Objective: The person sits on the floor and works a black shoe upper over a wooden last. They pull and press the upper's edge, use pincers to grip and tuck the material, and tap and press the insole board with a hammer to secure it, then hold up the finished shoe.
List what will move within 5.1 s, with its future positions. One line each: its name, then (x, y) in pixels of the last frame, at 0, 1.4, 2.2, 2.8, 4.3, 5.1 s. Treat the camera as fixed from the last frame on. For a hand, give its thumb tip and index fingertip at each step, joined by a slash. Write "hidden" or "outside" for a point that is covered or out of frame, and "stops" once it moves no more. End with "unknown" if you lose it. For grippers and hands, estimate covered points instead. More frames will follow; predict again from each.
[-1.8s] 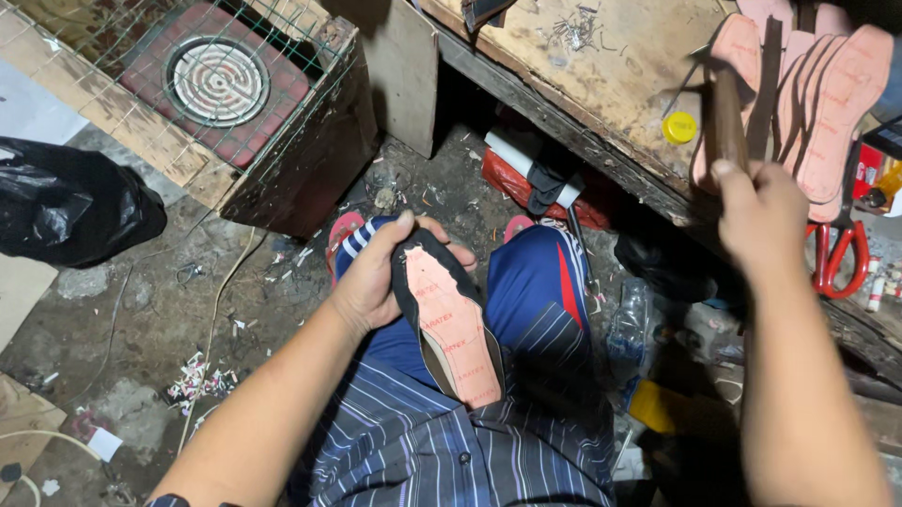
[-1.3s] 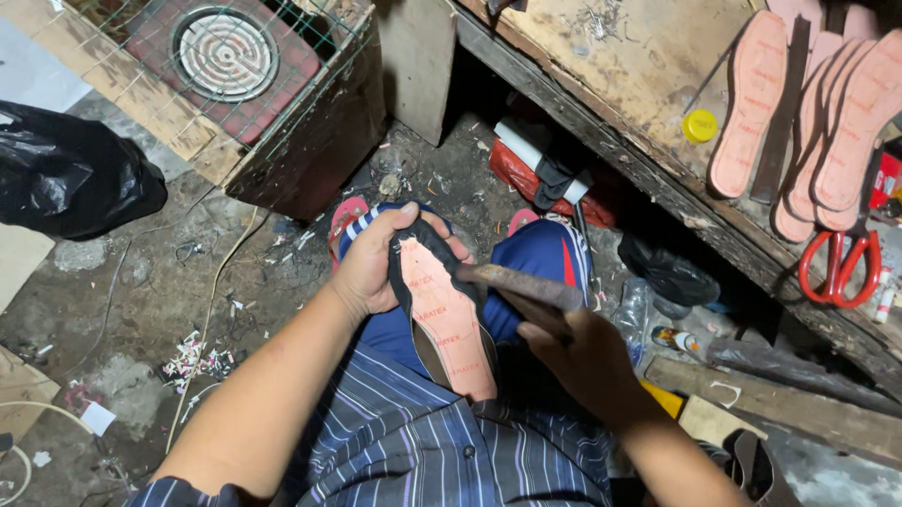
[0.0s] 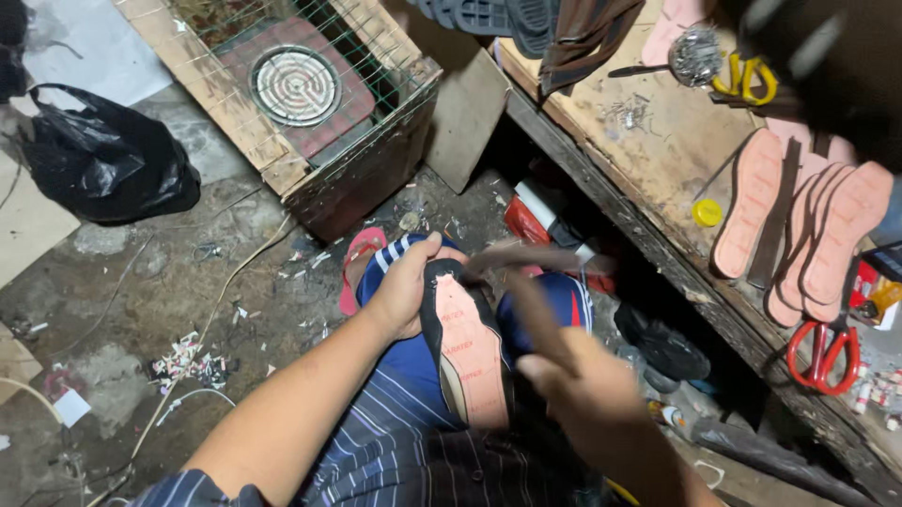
black shoe on wooden last with pink insole: (468, 346) (441, 290) (429, 282) (466, 292) (444, 294) (463, 304)
wooden-handled hammer: (537, 313) (585, 301) (538, 316) (591, 311) (691, 234) (691, 234)
left hand: (435, 233)/(467, 266) (459, 233)/(453, 223) (437, 291)/(436, 244) (484, 317)/(481, 269) (445, 278)/(433, 234) (462, 293)/(451, 223)
right hand: (532, 364)/(546, 368) (585, 339)/(592, 286) (545, 343)/(544, 296) (598, 362)/(619, 286) (507, 307)/(500, 292) (478, 370)/(461, 296)

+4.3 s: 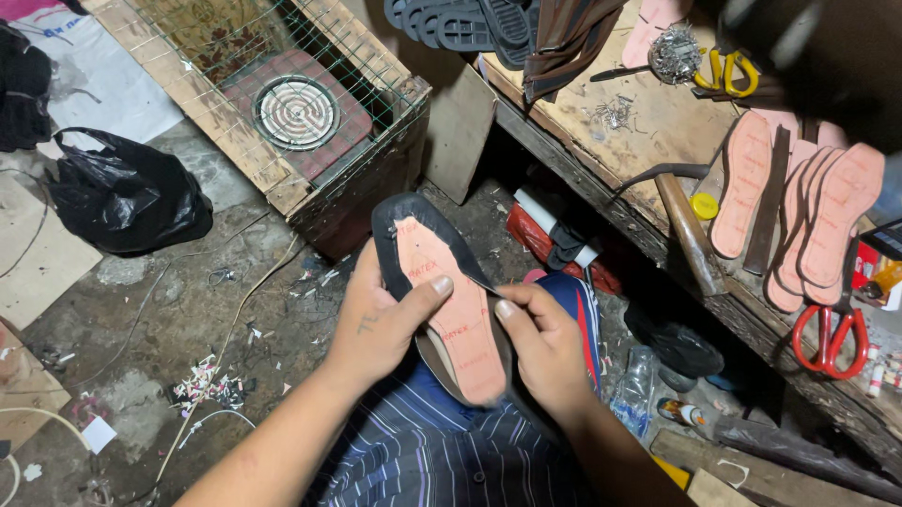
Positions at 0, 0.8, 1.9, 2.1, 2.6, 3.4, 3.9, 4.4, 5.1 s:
black shoe on wooden last with pink insole: (444, 300) (463, 309) (442, 328) (464, 314) (383, 330) (361, 330) (348, 330) (369, 316) (243, 259)
metal pincers: (511, 399) (511, 399) (511, 399) (511, 399) (511, 399) (511, 399) (421, 326) (354, 271) (498, 247)
left hand: (442, 284)/(428, 242) (460, 297)/(447, 232) (438, 288)/(443, 273) (428, 283)/(424, 279) (350, 292)/(342, 244) (241, 337)/(289, 345) (290, 303)/(321, 276) (365, 304)/(293, 240) (325, 316)/(281, 274)
right hand: (508, 310)/(501, 296) (482, 373)/(463, 302) (463, 361)/(476, 292) (495, 304)/(467, 283) (432, 325)/(433, 332) (423, 327)/(432, 323) (436, 249)/(450, 251) (395, 314)/(388, 288) (520, 272)/(538, 241)

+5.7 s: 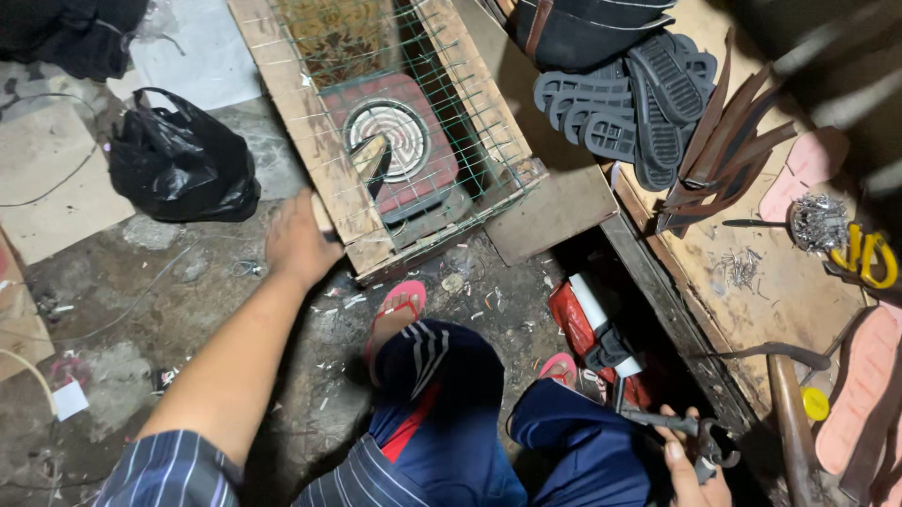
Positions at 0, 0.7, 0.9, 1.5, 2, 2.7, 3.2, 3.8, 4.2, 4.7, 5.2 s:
black shoe on wooden last with pink insole: (358, 175) (373, 140) (370, 143) (295, 201) (389, 364) (463, 425) (529, 489) outside outside outside (544, 494)
metal pincers: (688, 434) (712, 480) (709, 481) (674, 442) (489, 414) (513, 473) outside outside outside outside outside
left hand: (351, 236)/(312, 180) (358, 147)/(349, 154) (348, 147)/(349, 156) (345, 228)/(299, 187) (397, 483)/(421, 376) (465, 333)/(474, 340) (556, 448)/(534, 435) outside/(561, 481) outside/(563, 476) outside/(565, 475) (565, 454)/(550, 437)
right hand: (671, 435)/(688, 399) (695, 461)/(709, 425) (693, 468)/(706, 433) (660, 436)/(656, 413) (454, 448)/(471, 389) (497, 492)/(487, 446) outside outside outside outside outside

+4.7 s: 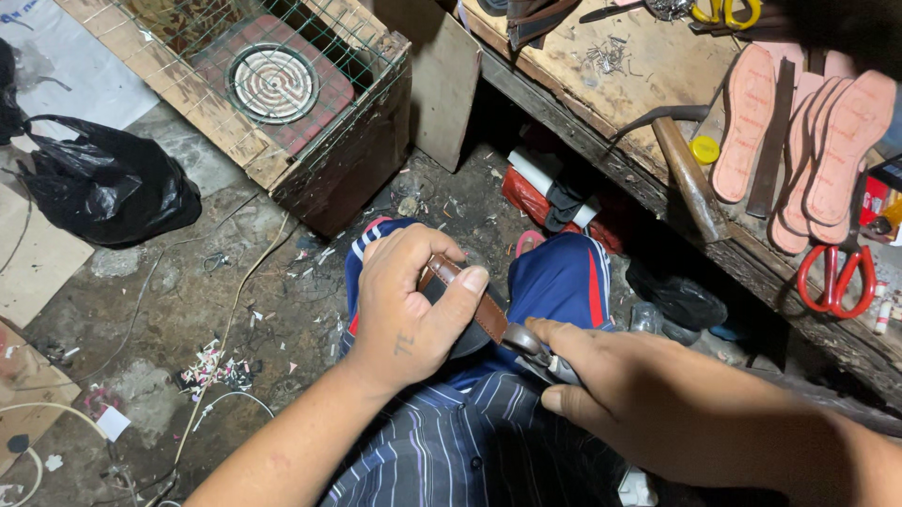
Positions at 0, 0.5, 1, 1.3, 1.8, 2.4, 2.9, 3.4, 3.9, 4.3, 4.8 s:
black shoe on wooden last with pink insole: (462, 307) (449, 288) (410, 266) (410, 257) (468, 262) (440, 272) (443, 298) (456, 299) (463, 299) (426, 309) (424, 310)
metal pincers: (540, 355) (529, 336) (465, 289) (455, 269) (508, 289) (483, 296) (502, 351) (509, 355) (512, 356) (479, 319) (513, 268)
left hand: (479, 280)/(455, 264) (451, 247)/(443, 244) (397, 200)/(398, 213) (407, 186)/(402, 198) (476, 195)/(453, 208) (439, 213)/(430, 224) (454, 254)/(444, 252) (466, 263)/(454, 258) (477, 264)/(464, 257) (414, 247)/(418, 256) (442, 189)/(450, 215)
right hand: (525, 397)/(510, 319) (505, 357)/(502, 324) (442, 298)/(455, 277) (428, 266)/(446, 247) (495, 316)/(499, 268) (450, 306)/(481, 279) (510, 360)/(471, 348) (522, 373)/(476, 347) (527, 362)/(481, 345) (459, 332)/(459, 318) (477, 286)/(490, 250)

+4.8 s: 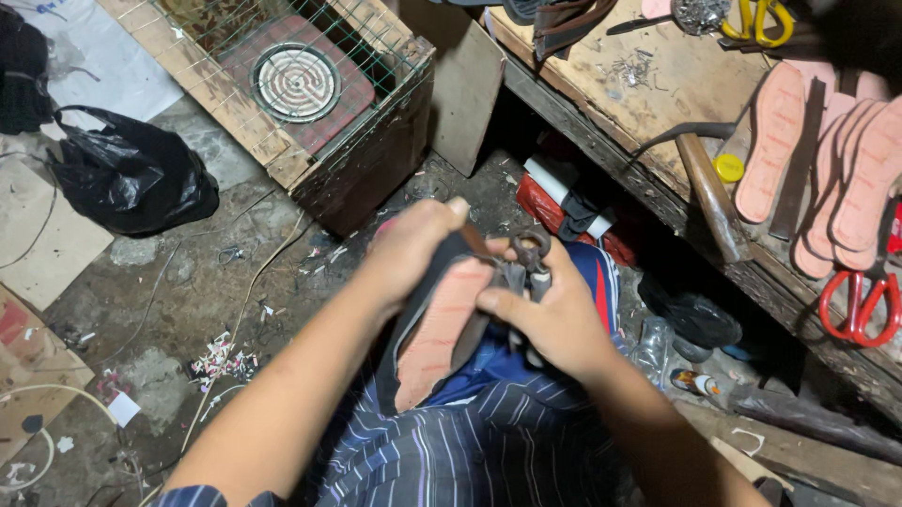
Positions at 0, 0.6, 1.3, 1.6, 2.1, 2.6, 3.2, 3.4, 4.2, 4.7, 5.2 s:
black shoe on wooden last with pink insole: (437, 317) (494, 275) (507, 277) (512, 280) (515, 274) (513, 275) (541, 247) (511, 251) (486, 273) (496, 269) (513, 263)
metal pincers: (528, 279) (592, 341) (544, 295) (538, 319) (531, 309) (528, 296) (599, 351) (555, 334) (482, 325) (481, 317) (514, 311)
left hand: (462, 197)/(468, 222) (509, 298)/(531, 257) (512, 275)/(519, 255) (509, 299)/(515, 270) (525, 281)/(514, 256) (511, 292)/(508, 253) (555, 247)/(570, 147) (487, 248)/(452, 178) (446, 309)/(456, 275) (448, 312)/(460, 262) (477, 291)/(478, 243)
right hand: (491, 296)/(506, 259) (577, 351)/(570, 327) (539, 310)/(554, 296) (541, 346)/(553, 330) (534, 341)/(550, 327) (523, 311)/(542, 304) (573, 358)/(568, 323) (545, 362)/(530, 338) (477, 352)/(488, 323) (485, 344)/(496, 331) (535, 340)/(540, 297)

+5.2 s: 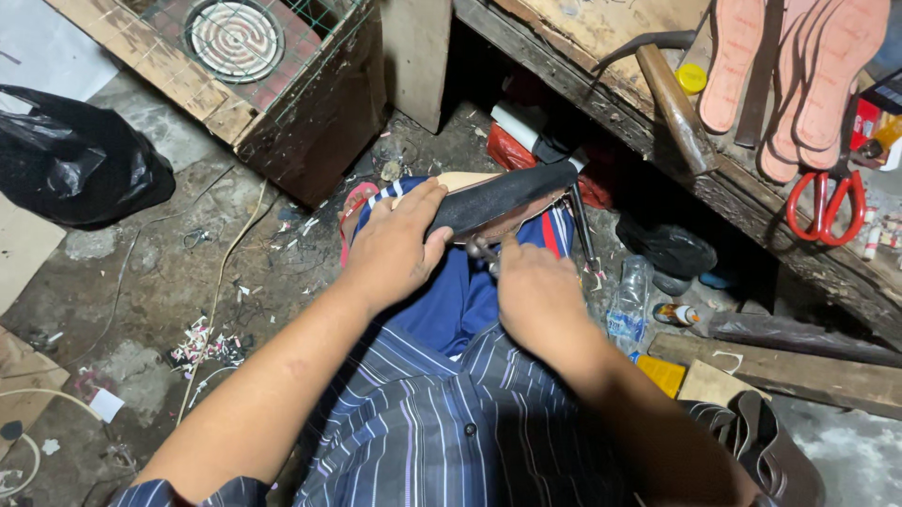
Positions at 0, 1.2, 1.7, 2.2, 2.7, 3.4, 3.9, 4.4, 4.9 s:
black shoe on wooden last with pink insole: (479, 204) (491, 212) (497, 207) (497, 208) (500, 201) (503, 219) (500, 225) (494, 231) (484, 229)
wooden-handled hammer: (671, 103) (671, 103) (671, 103) (671, 103) (671, 103) (671, 103) (671, 103) (667, 99) (594, 228)
metal pincers: (486, 256) (512, 255) (520, 252) (531, 247) (539, 267) (532, 261) (537, 274) (550, 336) (550, 336)
left hand: (446, 238)/(441, 188) (471, 239)/(466, 184) (490, 231)/(483, 179) (485, 237)/(473, 184) (507, 216)/(491, 182) (511, 237)/(492, 208) (522, 237)/(487, 214) (485, 269)/(483, 199) (478, 248)/(497, 205)
right hand: (510, 282)/(512, 239) (525, 281)/(537, 274) (539, 279)/(541, 265) (539, 273)/(552, 250) (523, 277)/(520, 267) (532, 288)/(540, 256) (535, 308)/(548, 261) (640, 164)/(690, 113) (587, 267)/(582, 278)

